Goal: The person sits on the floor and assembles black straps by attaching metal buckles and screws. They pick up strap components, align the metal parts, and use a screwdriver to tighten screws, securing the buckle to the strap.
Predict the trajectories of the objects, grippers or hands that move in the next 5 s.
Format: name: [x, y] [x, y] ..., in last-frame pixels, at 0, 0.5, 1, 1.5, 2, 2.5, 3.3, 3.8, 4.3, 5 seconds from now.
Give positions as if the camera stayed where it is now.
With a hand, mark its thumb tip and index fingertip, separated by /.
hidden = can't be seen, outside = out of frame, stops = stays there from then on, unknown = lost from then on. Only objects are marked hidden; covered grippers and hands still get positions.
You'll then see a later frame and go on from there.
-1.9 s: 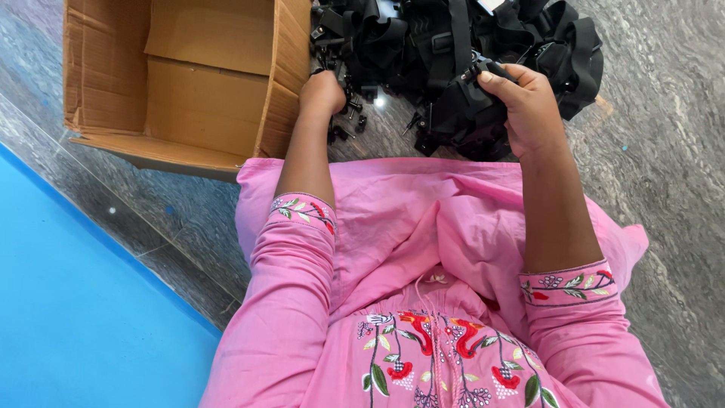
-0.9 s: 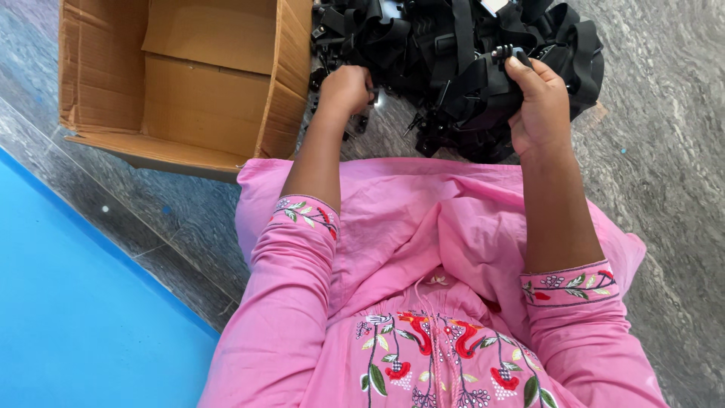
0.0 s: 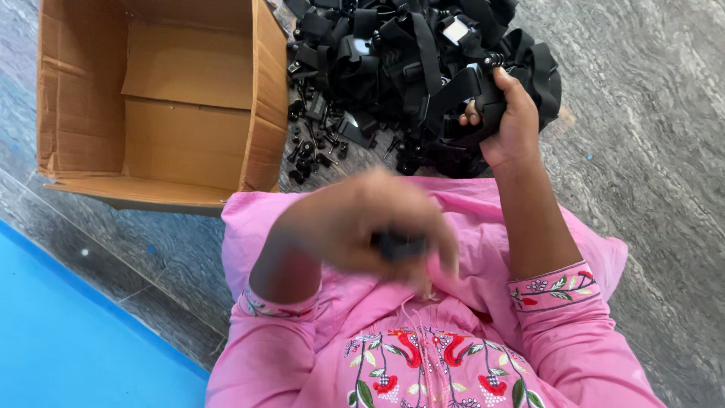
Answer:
black head strap with mount plate: [485, 100] [493, 97] [489, 97] [488, 96] [481, 100] [476, 100] [469, 107] [455, 107] [435, 130] [432, 134]
black phone clamp holder: [358, 131] [358, 131] [358, 131] [358, 131] [358, 131] [358, 131] [372, 139] [357, 71] [351, 66] [362, 70]
small black mount piece: [399, 244] [373, 171] [361, 136] [354, 116] [311, 84] hidden hidden hidden hidden hidden
left hand: [399, 282]/[418, 257] outside/[370, 395] outside [358, 129]/[348, 110] [320, 93]/[314, 81] [331, 120]/[338, 107] [345, 141]/[347, 138] [390, 79]/[402, 74] [392, 71]/[394, 68] [410, 79]/[406, 71]
right hand: [503, 69]/[485, 81] [516, 67]/[498, 75] [511, 67]/[495, 77] [506, 67]/[492, 74] [500, 70]/[486, 79] [493, 72]/[479, 80] [483, 77]/[468, 85] [471, 90]/[449, 85] [431, 116]/[426, 110] [427, 121]/[423, 117]

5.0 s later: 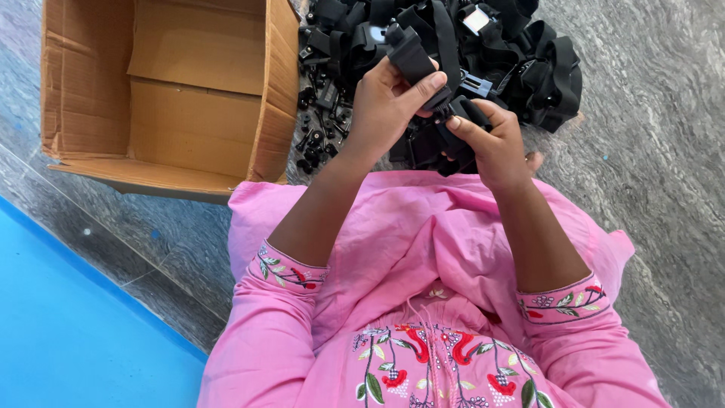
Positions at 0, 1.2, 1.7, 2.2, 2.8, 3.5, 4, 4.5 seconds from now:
black head strap with mount plate: [455, 134] [444, 130] [445, 139] [451, 143] [448, 139] [451, 138] [410, 124] [343, 83]
black phone clamp holder: [415, 65] [404, 58] [422, 61] [450, 89] [450, 56] [466, 56] [425, 34] [422, 29]
left hand: [440, 76]/[435, 66] [413, 63]/[420, 73] [435, 84]/[438, 77] [457, 118]/[463, 85] [442, 100]/[422, 27] [453, 130]/[470, 76] [431, 100]/[430, 41] [350, 56]/[335, 36]
right hand: [452, 120]/[447, 115] [467, 125]/[451, 106] [448, 136]/[445, 108] [452, 136]/[454, 111] [456, 126]/[456, 101] [471, 121]/[457, 94] [480, 96]/[477, 78] [418, 135]/[418, 130]

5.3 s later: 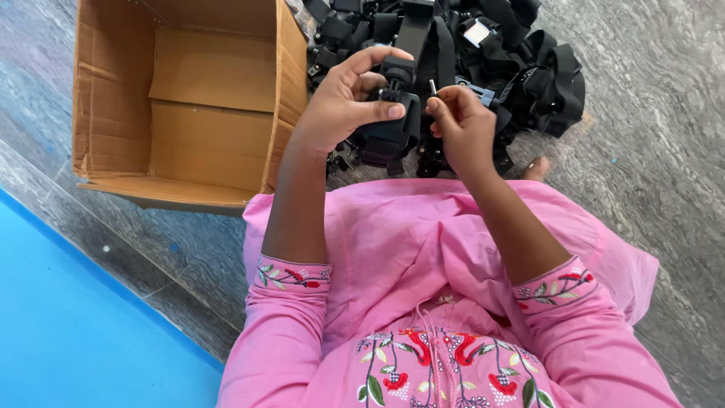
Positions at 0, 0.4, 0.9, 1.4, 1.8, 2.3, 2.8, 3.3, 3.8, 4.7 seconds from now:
black head strap with mount plate: [385, 128] [423, 146] [428, 146] [428, 151] [429, 146] [431, 152] [428, 153] [427, 150] stops
black phone clamp holder: [410, 36] [458, 47] [459, 42] [463, 42] [461, 37] [467, 50] [462, 44] [462, 42] [459, 41] [453, 39]
long black thumbscrew with metal tip: [435, 95] [474, 120] [472, 124] [473, 121] [467, 119] [475, 121] [476, 120] [475, 114] [475, 116] [469, 116]
left hand: [402, 116]/[405, 60] [437, 134]/[448, 74] [439, 135]/[450, 74] [446, 134]/[456, 72] [447, 133]/[457, 73] [452, 137]/[464, 81] [447, 131]/[456, 74] [450, 131]/[457, 75] unknown
right hand: [433, 102]/[434, 102] [480, 128]/[489, 115] [477, 127]/[481, 121] [478, 127]/[479, 116] [474, 126]/[473, 117] [495, 109]/[490, 111] [475, 130]/[488, 109] [480, 124]/[482, 96] [482, 133]/[492, 110] [479, 133]/[490, 100]

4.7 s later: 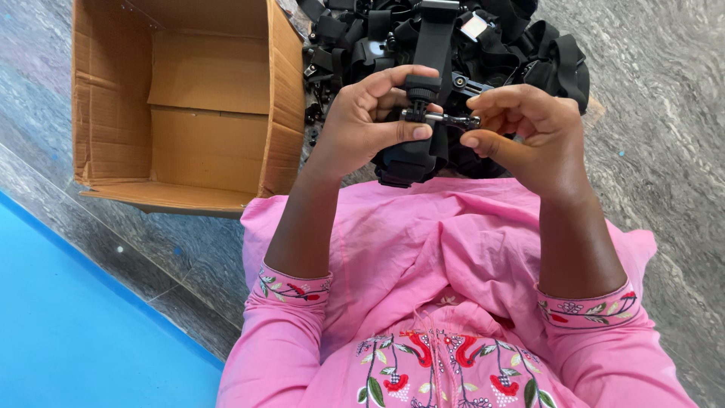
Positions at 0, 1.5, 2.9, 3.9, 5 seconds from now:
left hand: [427, 133]/[431, 73] [427, 128]/[431, 70] [431, 137]/[436, 82] [433, 136]/[440, 85] [424, 126]/[428, 73]
right hand: [465, 137]/[474, 103] [465, 126]/[459, 128] [470, 109]/[463, 129] [455, 128]/[453, 118] [463, 117]/[461, 113]

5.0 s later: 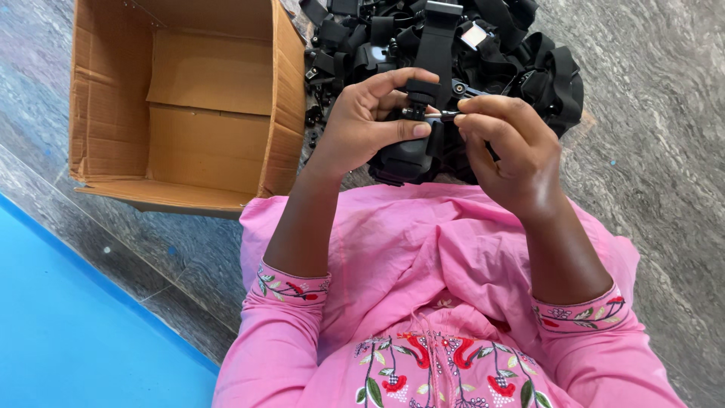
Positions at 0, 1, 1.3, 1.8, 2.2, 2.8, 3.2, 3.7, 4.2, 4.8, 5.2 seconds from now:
black head strap with mount plate: [406, 153] [410, 159] [409, 158] [407, 161] [410, 159] [411, 152] [412, 153] [413, 160] [413, 159] [414, 165] [413, 159]
black phone clamp holder: [435, 45] [448, 55] [443, 48] [441, 47] [443, 48] [436, 44] [440, 46] [446, 53] [445, 52] [447, 54] [440, 47]
long black thumbscrew with metal tip: [450, 114] [454, 131] [454, 120] [456, 123] [456, 124] [457, 115] [456, 118] [460, 120] [458, 122] [457, 125] [456, 117]
left hand: [427, 130]/[432, 78] [435, 139]/[442, 90] [433, 134]/[439, 83] [429, 136]/[437, 83] [433, 137]/[439, 84] [431, 125]/[435, 73] [433, 131]/[438, 79] [436, 136]/[444, 86] [436, 135]/[443, 82] [426, 139]/[445, 83] [421, 133]/[437, 74]
right hand: [465, 122]/[464, 118] [469, 132]/[479, 125] [469, 142]/[479, 120] [467, 131]/[482, 122] [485, 117]/[482, 116] [470, 129]/[471, 104] [478, 116]/[473, 123] [472, 121]/[470, 106] [464, 130]/[475, 132] [471, 124]/[473, 124] [482, 127]/[479, 112]

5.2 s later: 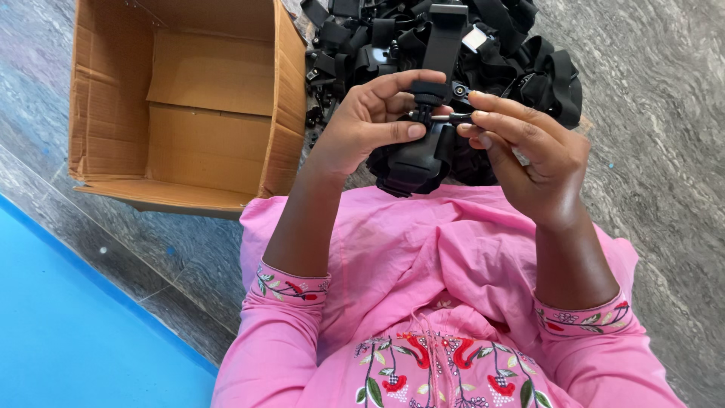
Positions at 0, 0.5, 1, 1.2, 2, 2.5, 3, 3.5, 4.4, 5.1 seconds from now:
black head strap with mount plate: [413, 160] [412, 157] [415, 164] [414, 158] [417, 165] [414, 160] [420, 165] [415, 163] [408, 204] [439, 199]
black phone clamp holder: [442, 48] [443, 49] [443, 55] [440, 50] [446, 58] [438, 55] [450, 64] [447, 56] [504, 123] [484, 94]
long black thumbscrew with metal tip: [458, 118] [459, 124] [463, 122] [461, 117] [467, 127] [464, 115] [471, 125] [463, 126] [510, 225] [515, 218]
left hand: [423, 134]/[438, 75] [424, 136]/[438, 80] [431, 136]/[442, 84] [429, 131]/[440, 79] [429, 135]/[443, 85] [427, 127]/[438, 78] [434, 144]/[450, 93] [429, 136]/[445, 82] [413, 182]/[459, 139] [437, 175]/[454, 139]
right hand: [483, 128]/[480, 113] [488, 122]/[484, 112] [498, 106]/[487, 107] [486, 128]/[475, 105] [497, 102]/[489, 104] [482, 123]/[475, 100] [505, 100]/[483, 138] [471, 137]/[486, 122] [515, 231]/[558, 248] [513, 174]/[504, 177]

